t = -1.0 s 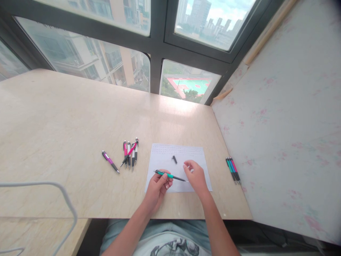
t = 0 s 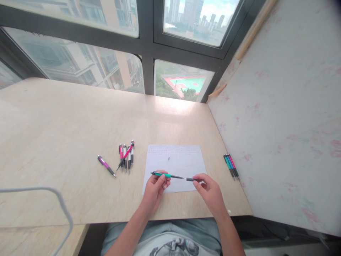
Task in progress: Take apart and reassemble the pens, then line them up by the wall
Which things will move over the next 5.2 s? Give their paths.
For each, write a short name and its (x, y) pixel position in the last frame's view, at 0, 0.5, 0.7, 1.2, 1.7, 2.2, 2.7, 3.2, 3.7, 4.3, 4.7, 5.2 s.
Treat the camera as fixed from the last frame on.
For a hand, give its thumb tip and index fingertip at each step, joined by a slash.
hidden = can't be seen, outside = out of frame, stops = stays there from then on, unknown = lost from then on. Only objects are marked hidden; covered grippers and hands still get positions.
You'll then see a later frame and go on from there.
green pen: (165, 175) (170, 178) (168, 177) (166, 176) (166, 174) (168, 176) (171, 179) stops
black pen grip: (190, 179) (180, 180) (178, 178) (175, 177) (175, 175) (179, 177) (183, 181) (181, 180) (181, 179) (181, 179) (182, 181) (180, 186)
silver pen tip: (169, 159) (169, 159) (169, 159) (178, 166) (190, 176) (185, 178) (188, 182) (187, 181) (187, 181) (186, 180) (186, 183) hidden
left hand: (165, 176)/(167, 174) (169, 179)/(170, 177) (168, 178)/(169, 176) (164, 176)/(166, 174) (163, 175)/(165, 173) (167, 177)/(168, 174) (171, 180)/(172, 179) (169, 178)/(171, 177) (169, 177)/(170, 177) (170, 178)/(171, 177) (172, 178)/(172, 177) (174, 181)/(175, 178)
right hand: (194, 181)/(193, 180) (184, 181)/(182, 180) (182, 182)/(180, 179) (171, 160)/(168, 158) (193, 175)/(192, 173) (186, 180)/(184, 179) (190, 180)/(186, 188) (187, 183)/(185, 181) (194, 177)/(187, 184) (187, 181)/(186, 183) (187, 183)/(185, 186) (184, 190)/(180, 191)

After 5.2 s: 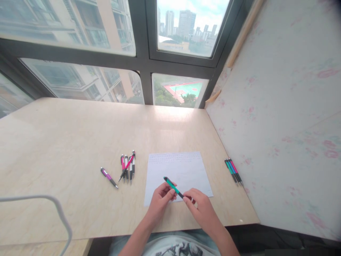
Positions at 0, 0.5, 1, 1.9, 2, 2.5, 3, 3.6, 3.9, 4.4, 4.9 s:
green pen: (174, 188) (176, 188) (208, 175) (196, 182) (201, 177) (207, 176) (207, 176) (207, 176) (207, 176) (208, 176) (216, 176)
black pen grip: (181, 195) (183, 195) (211, 184) (189, 187) (193, 181) (200, 180) (200, 181) (200, 181) (201, 181) (201, 181) (211, 182)
silver pen tip: hidden hidden hidden (183, 193) (188, 184) (195, 184) (195, 185) (196, 186) (196, 186) (197, 185) (208, 186)
right hand: (186, 199)/(182, 201) (188, 201)/(184, 202) (213, 188)/(211, 187) (201, 178)/(199, 175) (207, 176)/(211, 168) (211, 176)/(218, 167) (211, 175)/(219, 165) (211, 175)/(218, 167) (211, 175)/(219, 166) (211, 174)/(218, 167) (217, 169)/(216, 175)

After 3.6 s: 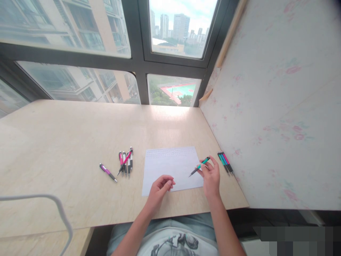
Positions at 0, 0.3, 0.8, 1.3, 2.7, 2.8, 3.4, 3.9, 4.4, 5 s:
green pen: (200, 166) (200, 167) (201, 166) (208, 166) (199, 153) (199, 153) (199, 154) (204, 153) (195, 163) (198, 169)
black pen grip: (194, 171) (194, 172) (195, 171) (204, 171) hidden hidden hidden hidden hidden hidden
silver pen tip: (190, 176) (190, 176) (191, 176) (201, 176) hidden hidden hidden (193, 154) hidden hidden
right hand: (203, 165)/(210, 158) (203, 165)/(211, 158) (204, 165)/(210, 158) (208, 159)/(208, 165) (190, 150)/(192, 157) (191, 150)/(192, 157) (191, 150)/(193, 157) (197, 148)/(196, 154) (192, 160)/(196, 152) (195, 164)/(196, 156)

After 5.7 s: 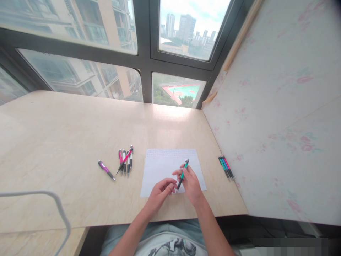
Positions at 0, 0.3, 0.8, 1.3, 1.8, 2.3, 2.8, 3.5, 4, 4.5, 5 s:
green pen: (183, 174) (180, 178) (178, 176) (181, 175) (180, 175) (179, 173) (215, 174) (213, 173) (222, 165) (219, 164) (221, 167)
black pen grip: (180, 183) (177, 187) (176, 184) (178, 183) (177, 183) (176, 183) hidden hidden (226, 172) (222, 171) (224, 174)
silver pen tip: (177, 191) (175, 195) hidden hidden hidden hidden hidden hidden hidden hidden (226, 179)
left hand: (174, 185)/(177, 184) (176, 189)/(179, 187) (177, 191)/(175, 187) (177, 191)/(178, 186) (177, 191)/(178, 187) (177, 190)/(175, 190) (176, 187)/(176, 186) (175, 185)/(175, 185) (175, 184)/(175, 184) (175, 185)/(175, 185) (149, 175)/(149, 174)
right hand: (185, 169)/(181, 169) (179, 174)/(176, 171) (176, 174)/(176, 172) (180, 171)/(178, 168) (178, 173)/(177, 169) (177, 179)/(173, 175) (212, 176)/(213, 175) (216, 179)/(215, 178) (224, 171)/(224, 171) (222, 171)/(222, 169) (186, 180)/(184, 180)

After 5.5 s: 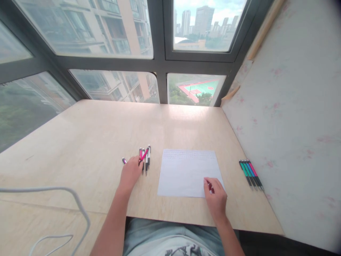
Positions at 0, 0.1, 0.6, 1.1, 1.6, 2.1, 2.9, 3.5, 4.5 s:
pink pen: (144, 156) (142, 156) (182, 182) (177, 186) (177, 184) (177, 183) (175, 181) stops
black pen grip: (161, 174) (166, 176) (193, 188) (189, 187) (188, 186) (188, 184) (186, 181) stops
silver pen tip: (161, 178) (167, 180) (198, 190) (195, 188) (194, 186) (194, 184) (197, 182) hidden (185, 159)
left hand: (142, 162)/(143, 162) (141, 161)/(142, 160) (191, 188)/(190, 185) (186, 188)/(189, 187) (186, 185)/(188, 185) (185, 184)/(186, 183) (183, 182)/(183, 181) stops
right hand: (207, 183)/(204, 181) (207, 182)/(204, 181) (200, 183)/(198, 196) (196, 183)/(196, 196) (195, 187)/(194, 194) (194, 186)/(193, 187) (198, 185)/(196, 183) (192, 165)/(189, 165) (188, 159)/(185, 159)

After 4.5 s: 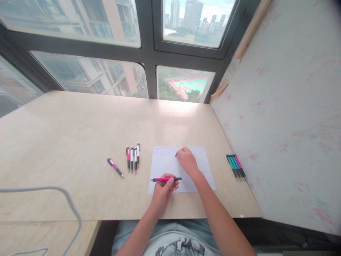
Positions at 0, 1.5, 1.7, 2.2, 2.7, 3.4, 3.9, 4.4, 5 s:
pink pen: (166, 179) (168, 180) (166, 180) (167, 179) (167, 179) (173, 178) stops
black pen grip: (177, 178) (180, 180) (185, 180) (192, 172) (177, 161) stops
right hand: (179, 156)/(176, 156) (182, 183)/(179, 183) (183, 183)/(181, 182) (195, 176)/(193, 176) (183, 162)/(181, 165) (185, 176)/(186, 190) (185, 183)/(185, 185) (186, 183)/(185, 180) (188, 179)/(187, 189)

